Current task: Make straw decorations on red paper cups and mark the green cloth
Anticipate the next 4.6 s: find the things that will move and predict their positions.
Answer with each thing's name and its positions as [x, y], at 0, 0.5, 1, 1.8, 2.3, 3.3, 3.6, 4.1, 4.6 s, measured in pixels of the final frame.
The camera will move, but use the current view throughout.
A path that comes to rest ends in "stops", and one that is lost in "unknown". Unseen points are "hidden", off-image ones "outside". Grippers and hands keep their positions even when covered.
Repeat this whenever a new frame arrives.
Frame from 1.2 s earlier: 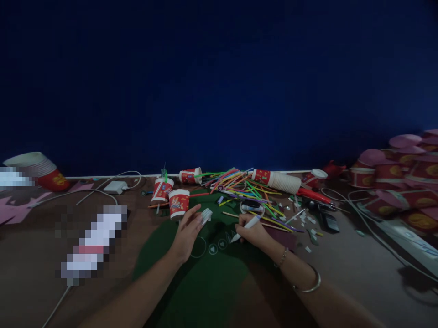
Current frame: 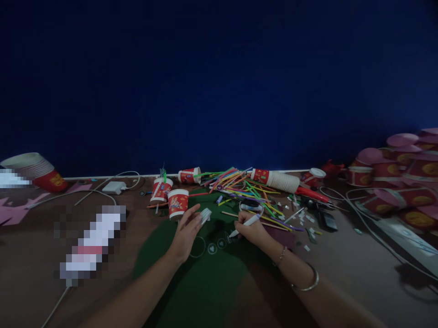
green cloth: [201, 264] [201, 264] [201, 264] [201, 264] [200, 264] [196, 275] stops

